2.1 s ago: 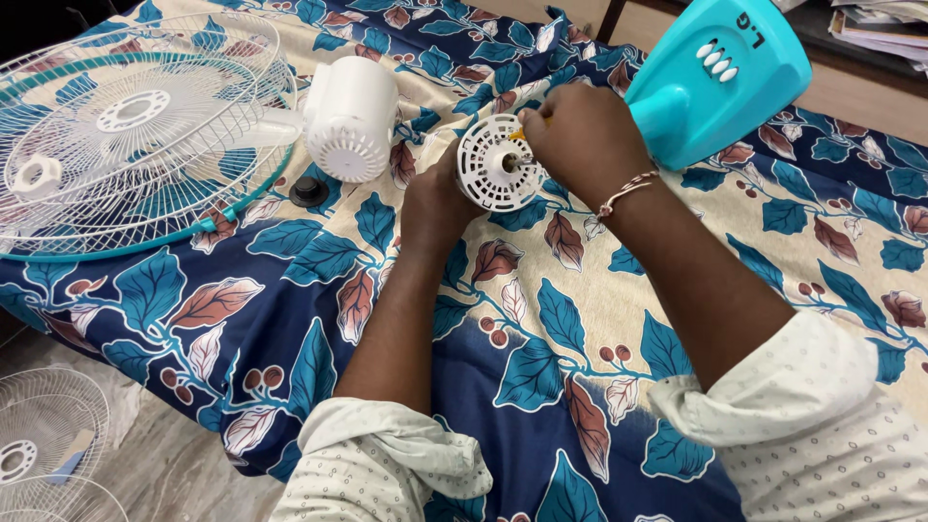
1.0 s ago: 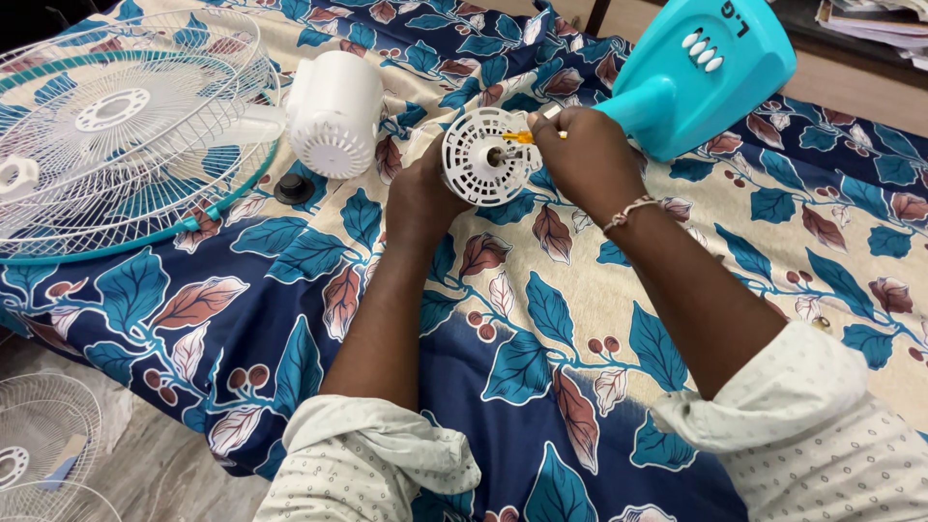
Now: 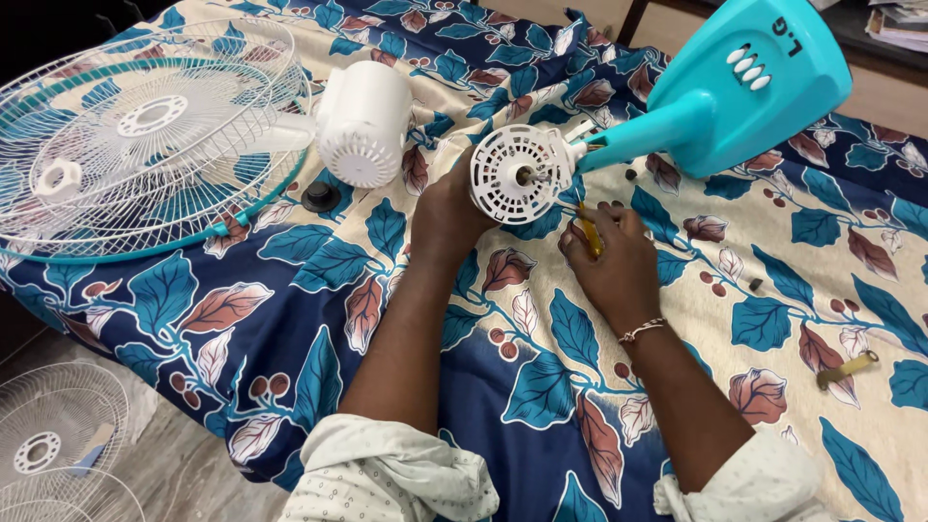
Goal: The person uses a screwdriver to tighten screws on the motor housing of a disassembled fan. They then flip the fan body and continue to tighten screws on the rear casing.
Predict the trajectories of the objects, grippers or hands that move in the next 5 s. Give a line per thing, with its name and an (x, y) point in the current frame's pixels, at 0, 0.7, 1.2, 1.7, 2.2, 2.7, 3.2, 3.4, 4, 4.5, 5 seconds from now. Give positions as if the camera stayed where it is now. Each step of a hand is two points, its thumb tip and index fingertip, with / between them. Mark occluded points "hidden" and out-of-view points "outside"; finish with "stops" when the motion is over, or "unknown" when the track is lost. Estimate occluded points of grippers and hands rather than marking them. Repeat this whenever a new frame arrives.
teal fan body with motor: (660, 130) (668, 132) (685, 135) (705, 145) (718, 142) (717, 147) (720, 142) (720, 143) (712, 147) (688, 146) (684, 164)
left hand: (512, 207)/(481, 142) (512, 215)/(487, 151) (499, 225)/(491, 157) (470, 216)/(485, 159) (492, 211)/(479, 160) (491, 209)/(483, 166) (478, 191)/(471, 167) (481, 182)/(469, 165) (477, 176)/(447, 173) (459, 168)/(441, 168) (445, 124)/(445, 112)
right hand: (566, 239)/(581, 209) (520, 204)/(516, 189) (514, 223)/(506, 207) (510, 238)/(504, 219) (504, 234)/(502, 218) (504, 231)/(500, 213) (511, 239)/(496, 197) (503, 244)/(492, 198) (571, 200)/(571, 174) (804, 192)/(926, 166) (739, 234)/(800, 191)

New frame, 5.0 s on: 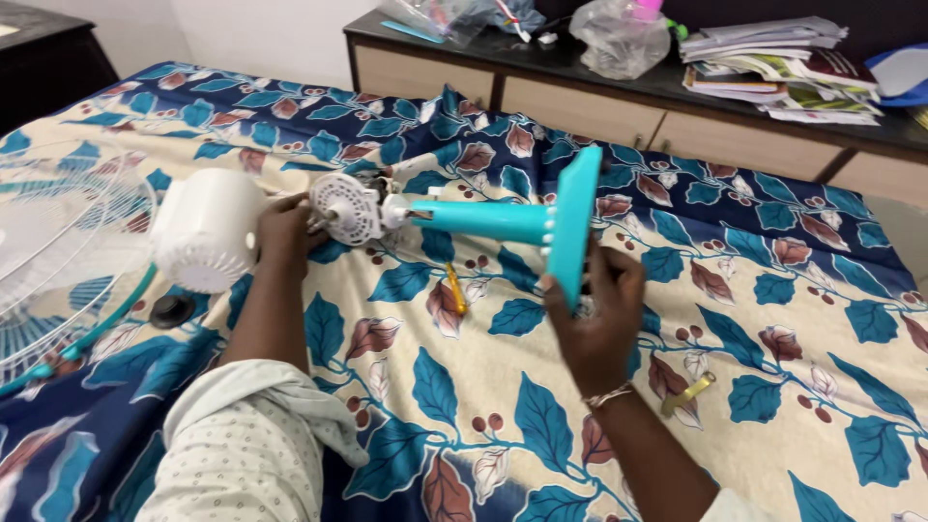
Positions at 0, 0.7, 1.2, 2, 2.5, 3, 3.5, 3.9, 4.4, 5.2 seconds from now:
teal fan body with motor: (508, 222) (497, 230) (506, 242) (506, 242) (506, 242) (506, 242) (506, 242) (471, 230) (467, 237) (457, 254)
flat brass metal strip: (689, 393) (689, 393) (689, 393) (689, 393) (689, 393) (689, 393) (689, 393) (689, 393) (689, 393) (671, 372)
left hand: (310, 204)/(312, 192) (318, 208)/(331, 215) (420, 242)/(417, 235) (499, 219)/(502, 215) (490, 210)/(496, 211) (474, 198)/(471, 188) (481, 335)/(482, 322) (479, 320)/(481, 307) (457, 312)/(459, 305) (459, 389)/(458, 367)
right hand: (545, 284)/(589, 239) (686, 271)/(647, 259) (616, 271)/(620, 257) (643, 265)/(634, 254) (659, 272)/(643, 275) (619, 291)/(608, 290) (575, 310)/(584, 289) (482, 364)/(524, 289) (463, 373)/(506, 300) (682, 359)/(725, 346)

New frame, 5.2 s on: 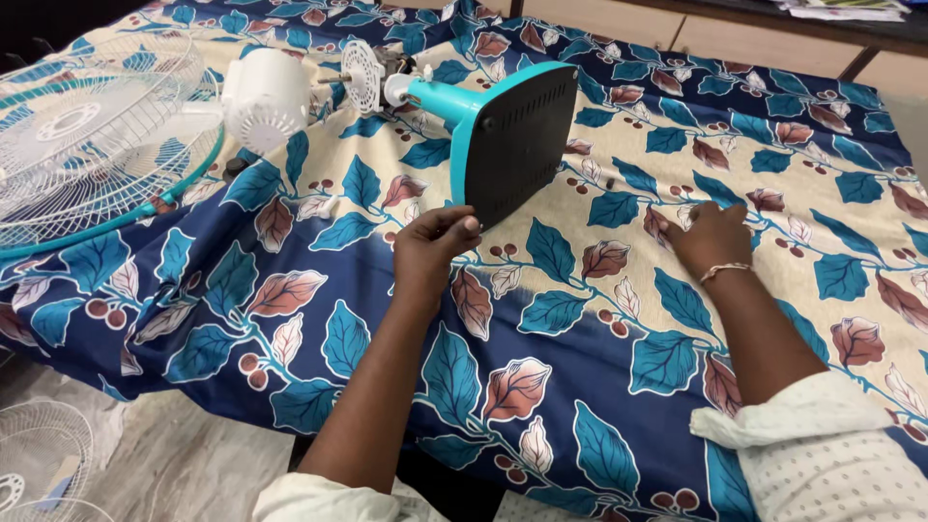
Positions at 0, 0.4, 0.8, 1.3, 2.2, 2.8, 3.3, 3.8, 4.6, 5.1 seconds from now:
teal fan body with motor: (467, 113) (460, 116) (457, 117) (457, 118) (461, 117) (459, 104) (494, 110) stops
yellow screwdriver: (463, 154) (463, 154) (463, 154) (463, 154) (463, 154) (463, 154) (463, 154) (464, 154) (449, 183) (477, 243)
flat brass metal strip: (655, 233) (644, 230) (633, 239) (598, 238) (540, 247) (528, 230) (514, 238) (505, 238) stops
left hand: (469, 223)/(468, 211) (468, 240)/(467, 228) (465, 240)/(470, 226) (470, 243)/(471, 230) (463, 236)/(464, 225) (452, 224)/(448, 203) (512, 228)/(518, 205) (423, 195)/(424, 184) (429, 199)/(429, 188) (428, 195)/(429, 181)
right hand: (660, 226)/(698, 215) (640, 253)/(668, 243) (631, 254)/(645, 232) (584, 239)/(624, 261) (577, 248)/(576, 251) (557, 236)/(558, 230) (544, 217)/(551, 205) (445, 204)/(454, 163) (443, 206)/(460, 172) (492, 262)/(482, 241)

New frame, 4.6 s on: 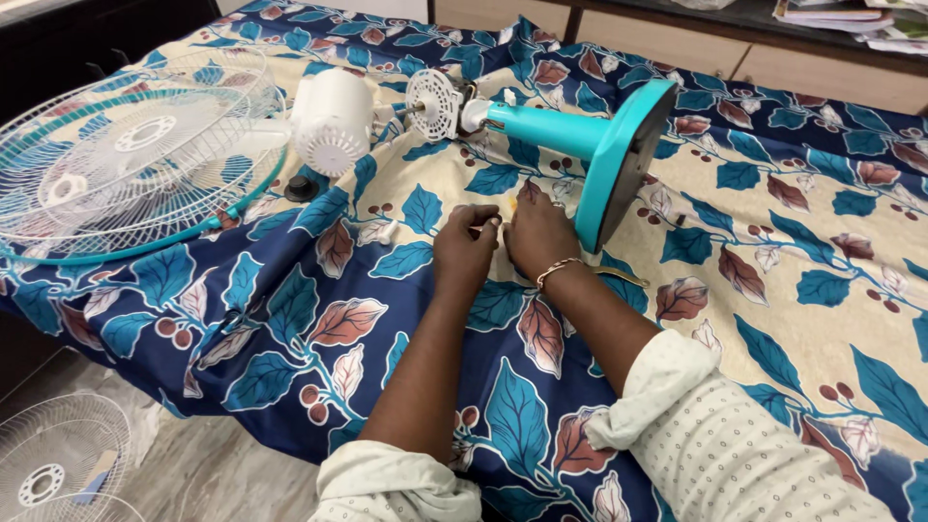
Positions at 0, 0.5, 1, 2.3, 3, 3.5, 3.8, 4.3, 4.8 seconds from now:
teal fan body with motor: (568, 135) (568, 135) (566, 133) (538, 135) (549, 139) stops
yellow screwdriver: (513, 206) (546, 271) (617, 205) (603, 234) (593, 243) (588, 251) (584, 252) (587, 250) (589, 265)
left hand: (494, 222)/(495, 211) (495, 218)/(496, 203) (543, 243)/(550, 224) (539, 262)/(526, 243) (568, 268)/(540, 227) (564, 273)/(535, 234) (566, 273)/(535, 234) (566, 274)/(539, 258) (553, 263)/(544, 251)
right hand: (505, 228)/(524, 195) (560, 292)/(550, 268) (604, 220)/(616, 203) (579, 254)/(577, 243) (578, 261)/(576, 252) (576, 269)/(576, 252) (573, 270)/(576, 253) (576, 271)/(570, 256) (612, 274)/(594, 269)

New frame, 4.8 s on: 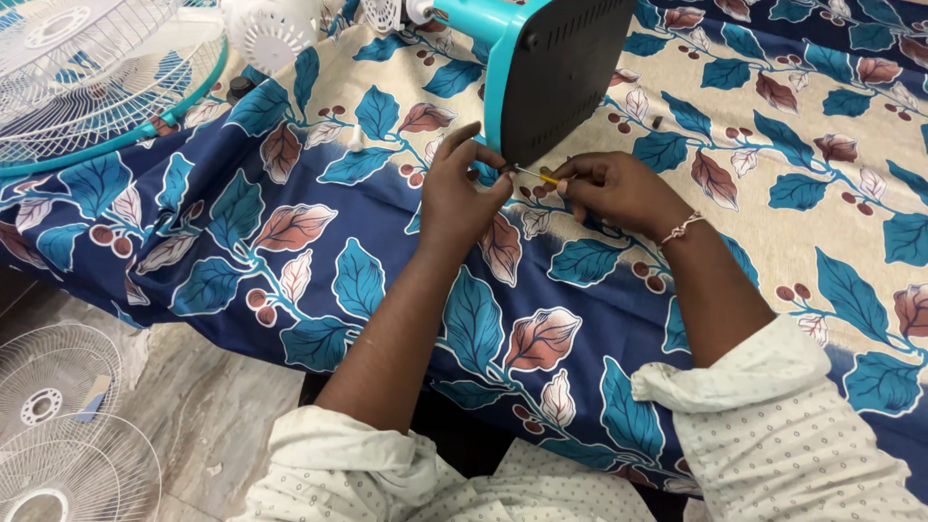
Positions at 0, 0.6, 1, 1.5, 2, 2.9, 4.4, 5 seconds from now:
yellow screwdriver: (548, 178) (548, 180) (550, 180) (539, 176) (527, 181) (527, 183) (534, 194) (531, 159)
right hand: (570, 187)/(554, 184) (567, 189)/(555, 188) (567, 190)/(556, 188) (558, 191)/(542, 171) (536, 189)/(529, 195) (531, 187)/(531, 183) (522, 201)/(536, 186) (508, 172)/(517, 163)

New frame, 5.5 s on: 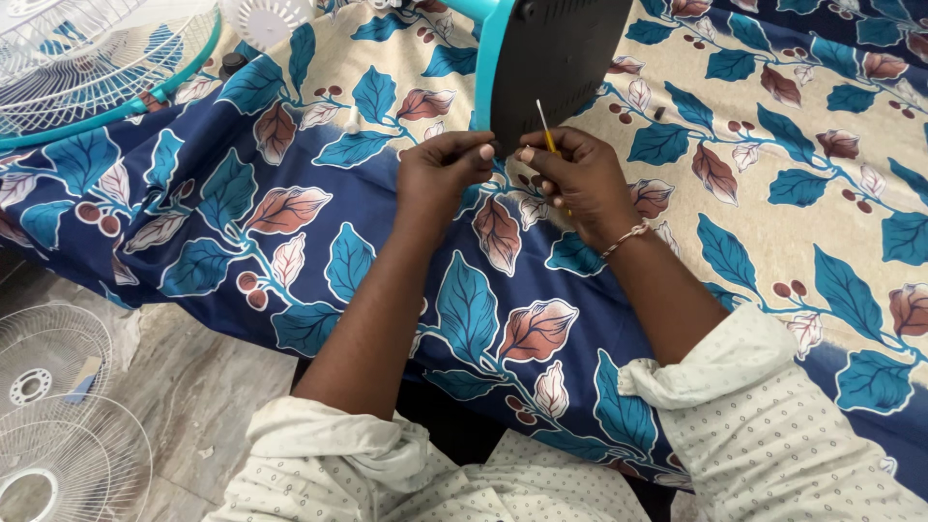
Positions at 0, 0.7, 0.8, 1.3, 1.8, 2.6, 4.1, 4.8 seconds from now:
yellow screwdriver: (551, 144) (548, 152) (545, 155) (548, 152) (546, 149) (544, 140) (542, 151) (530, 152)
small black rubber foot: (496, 146) (509, 157) (508, 160) (515, 164) (511, 156) (517, 148) hidden hidden
left hand: (490, 149)/(488, 136) (499, 155)/(508, 145) (502, 157)/(511, 148) (508, 163)/(512, 149) (503, 157)/(510, 146) (498, 152)/(488, 115) (493, 141)/(469, 91) (489, 141)/(469, 87)
right hand: (529, 156)/(526, 147) (521, 170)/(521, 159) (520, 174)/(519, 161) (520, 173)/(518, 165) (521, 169)/(521, 160) (532, 156)/(524, 144) (543, 171)/(539, 144) (538, 166)/(531, 148)

